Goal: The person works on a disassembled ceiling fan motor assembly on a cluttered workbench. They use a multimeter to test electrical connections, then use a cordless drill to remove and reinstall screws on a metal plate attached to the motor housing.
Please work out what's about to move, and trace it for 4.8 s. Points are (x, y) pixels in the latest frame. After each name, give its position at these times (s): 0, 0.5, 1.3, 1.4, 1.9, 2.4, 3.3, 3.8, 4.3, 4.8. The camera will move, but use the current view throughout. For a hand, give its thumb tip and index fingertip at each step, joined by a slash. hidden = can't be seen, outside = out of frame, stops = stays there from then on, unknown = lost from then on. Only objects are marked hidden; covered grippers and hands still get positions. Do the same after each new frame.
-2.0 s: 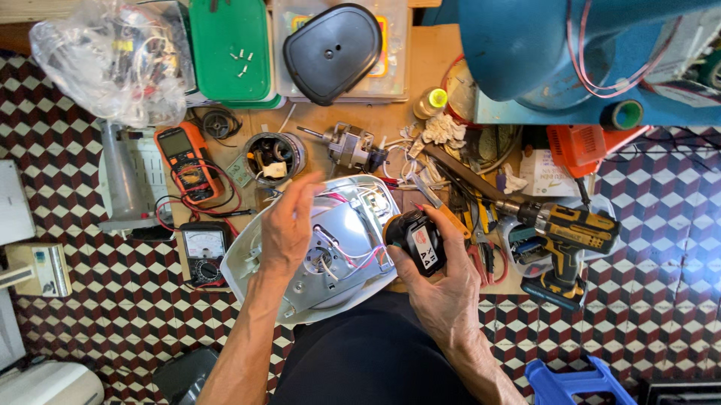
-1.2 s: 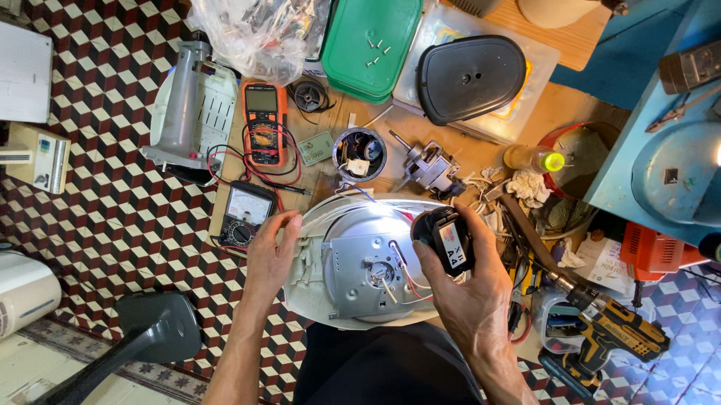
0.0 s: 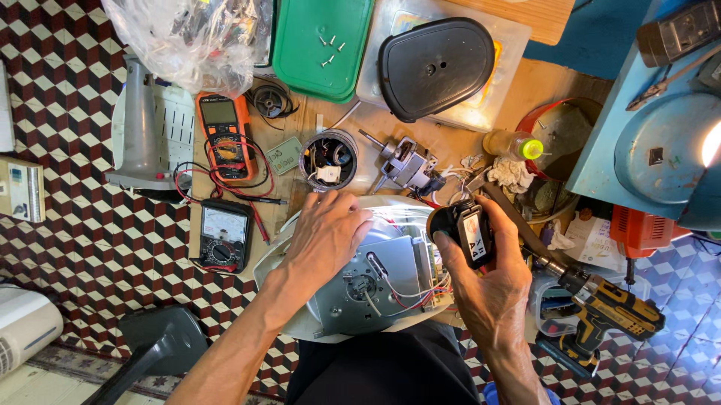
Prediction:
black flashlight with white label: (462, 233) (465, 237) (465, 235) (467, 237) (462, 228) (468, 227) (485, 261) (499, 256) (467, 229) (468, 218)
white fan housing with metal plate and wiring: (355, 268) (360, 273) (360, 271) (361, 270) (356, 267) (356, 270) (348, 258) (352, 259) (341, 263) (340, 260)
left hand: (369, 227)/(366, 219) (370, 228)/(381, 197) (380, 208)/(385, 200) (379, 213)/(385, 200) (377, 220)/(388, 200) (372, 206)/(382, 195) (375, 204)/(378, 183) (386, 202)/(386, 185) (385, 190)/(388, 192) (380, 200)/(387, 201)
right hand: (442, 241)/(483, 201) (444, 243)/(485, 204) (444, 245)/(479, 206) (447, 245)/(482, 206) (441, 239)/(473, 197) (447, 236)/(479, 198) (464, 268)/(497, 232) (474, 264)/(518, 224) (443, 240)/(484, 194) (445, 229)/(485, 185)

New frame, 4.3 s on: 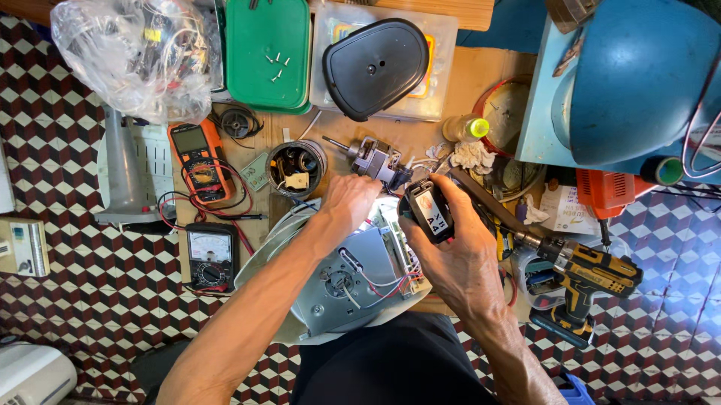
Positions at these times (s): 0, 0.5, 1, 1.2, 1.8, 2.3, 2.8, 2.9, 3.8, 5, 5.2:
black flashlight with white label: (426, 210) (427, 201) (471, 236) (471, 238) (482, 233) (483, 231) (481, 233) (483, 234) (474, 262) (473, 270) (477, 261)
white fan housing with metal plate and wiring: (336, 270) (333, 267) (340, 261) (345, 258) (351, 254) (347, 253) (354, 253) (356, 254) (346, 251) (356, 263) (357, 266)
left hand: (367, 194)/(370, 196) (363, 205)/(369, 204) (379, 214)/(393, 191) (385, 214)/(395, 199) (384, 220)/(392, 208) (384, 205)/(394, 196) (390, 208)/(395, 197) (394, 207)/(396, 192) (395, 199)/(398, 186) (385, 216)/(398, 210) (382, 234)/(402, 222)
right hand: (405, 224)/(436, 176) (408, 215)/(439, 169) (450, 240)/(487, 206) (453, 245)/(482, 215) (467, 239)/(491, 208) (469, 239)/(491, 205) (467, 240)/(488, 208) (468, 240)/(491, 208) (458, 268)/(487, 237) (458, 272)/(492, 247) (465, 264)/(493, 243)

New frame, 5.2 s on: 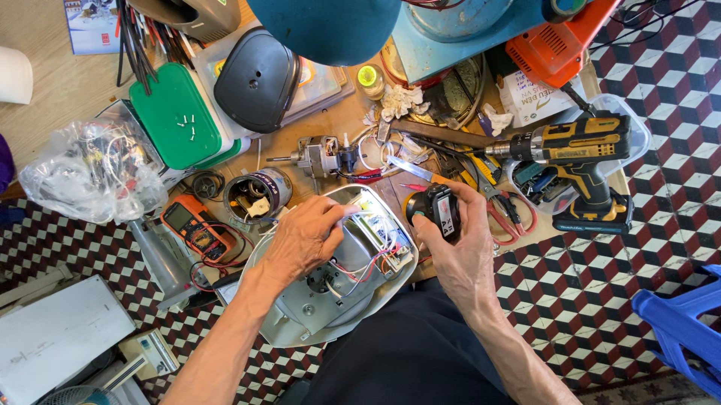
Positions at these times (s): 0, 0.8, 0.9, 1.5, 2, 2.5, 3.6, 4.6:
black flashlight with white label: (435, 211) (435, 229) (438, 228) (433, 232) (444, 242) (454, 262) (440, 313) (405, 335)
left hand: (341, 230)/(351, 210) (374, 229)/(369, 201) (373, 225)/(368, 200) (375, 220)/(367, 198) (376, 223)/(367, 197) (391, 261)/(366, 184) (364, 236)/(361, 178) (363, 245)/(355, 189)
right hand: (418, 220)/(446, 187) (420, 234)/(446, 205) (421, 234)/(448, 202) (416, 240)/(443, 206) (426, 256)/(462, 216) (437, 273)/(470, 234) (425, 327)/(454, 285) (394, 348)/(406, 305)

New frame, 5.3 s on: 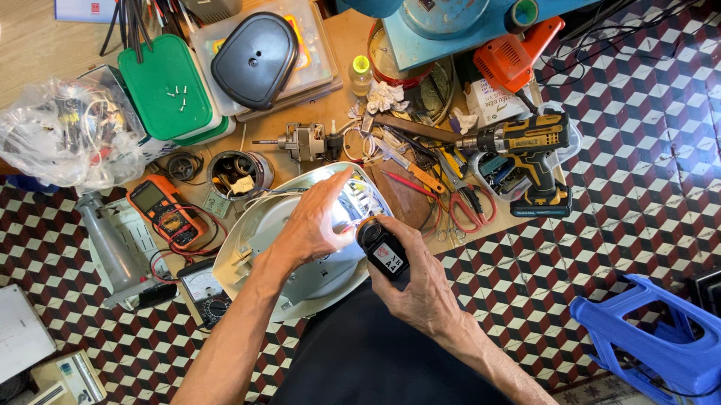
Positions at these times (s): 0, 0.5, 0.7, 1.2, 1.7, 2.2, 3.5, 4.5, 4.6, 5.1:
black flashlight with white label: (384, 250) (416, 228) (441, 223) (441, 190) (439, 166) (442, 164) (440, 169) (438, 182) (435, 182) (419, 204)
white fan housing with metal plate and wiring: (304, 242) (305, 241) (305, 243) (316, 240) (323, 233) (322, 235) (324, 229) (324, 238) (323, 239) (338, 251)
left hand: (352, 231)/(348, 167) (355, 229)/(349, 163) (362, 230)/(348, 168) (378, 211)/(330, 179) (377, 202)/(335, 183) (370, 204)/(333, 183) (369, 208)/(336, 183) (367, 217)/(341, 189) (369, 215)/(342, 189) (394, 278)/(382, 267)
right hand: (372, 266)/(387, 219) (400, 243)/(435, 200) (422, 237)/(461, 196) (433, 205)/(444, 159) (437, 183)/(434, 140) (442, 181)/(436, 138) (441, 186)/(432, 141) (442, 200)/(429, 154) (442, 200)/(429, 154) (426, 223)/(409, 172)

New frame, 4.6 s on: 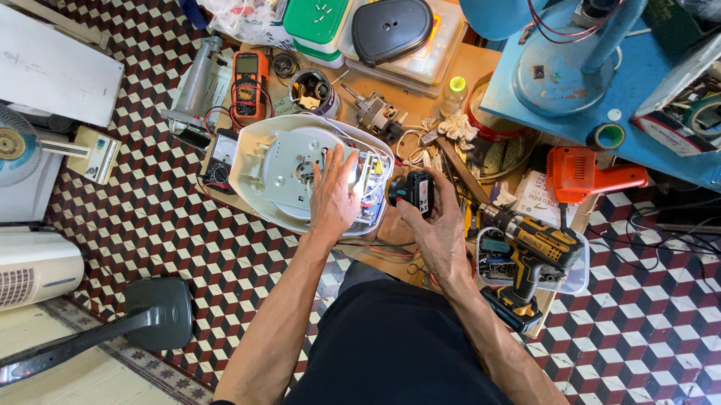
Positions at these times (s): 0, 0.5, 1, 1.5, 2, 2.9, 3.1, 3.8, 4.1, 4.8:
black flashlight with white label: (412, 192) (384, 190) (352, 174) (386, 170) (586, 137) (686, 59) stops
white fan housing with metal plate and wiring: (312, 174) (310, 180) (290, 169) (278, 161) (295, 159) (309, 164) (321, 167) (293, 164) (287, 168) (279, 166)
yellow and black cordless drill: (540, 252) (540, 252) (540, 252) (540, 252) (540, 252) (540, 252) (540, 252) (534, 308) (389, 324) (292, 195)
left hand: (357, 190)/(355, 153) (327, 236)/(326, 220) (265, 145)/(266, 129) (291, 141)/(295, 126) (305, 144)/(311, 131) (309, 146)/(313, 128) (311, 152)/(316, 136) (291, 126)/(303, 112) (276, 131)/(285, 111) (311, 162)/(304, 139)
right hand: (403, 205)/(427, 174) (375, 202)/(400, 165) (340, 179)/(378, 150) (383, 172)/(413, 163) (566, 132)/(622, 144) (696, 173)/(701, 185) (545, 302)/(588, 313) (496, 313)/(529, 327) (381, 311)/(410, 288) (279, 198)/(302, 199)

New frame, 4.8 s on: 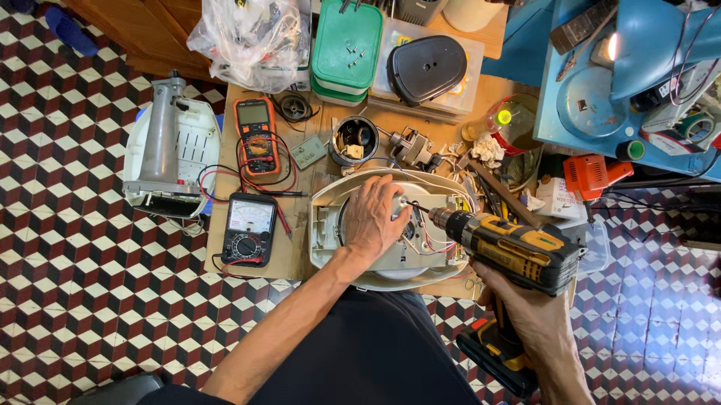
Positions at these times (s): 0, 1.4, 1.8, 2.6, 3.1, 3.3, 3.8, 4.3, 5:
yellow and black cordless drill: (513, 264) (496, 200) (494, 207) (528, 284) (484, 308) (479, 307) (480, 304) (480, 303) (456, 277)
left hand: (408, 212)/(398, 191) (406, 208)/(399, 195) (401, 206)/(397, 195) (402, 197)/(395, 195) (367, 244)/(365, 238) (374, 254)/(368, 248) (376, 253)/(368, 249) stops
right hand: (479, 269)/(484, 261) (456, 220)/(464, 214) (454, 229)/(456, 202) (484, 297)/(498, 281) (449, 322)/(460, 322) (441, 320)/(450, 315) (441, 315)/(449, 311) (444, 315)/(459, 326) (420, 299)/(424, 267)

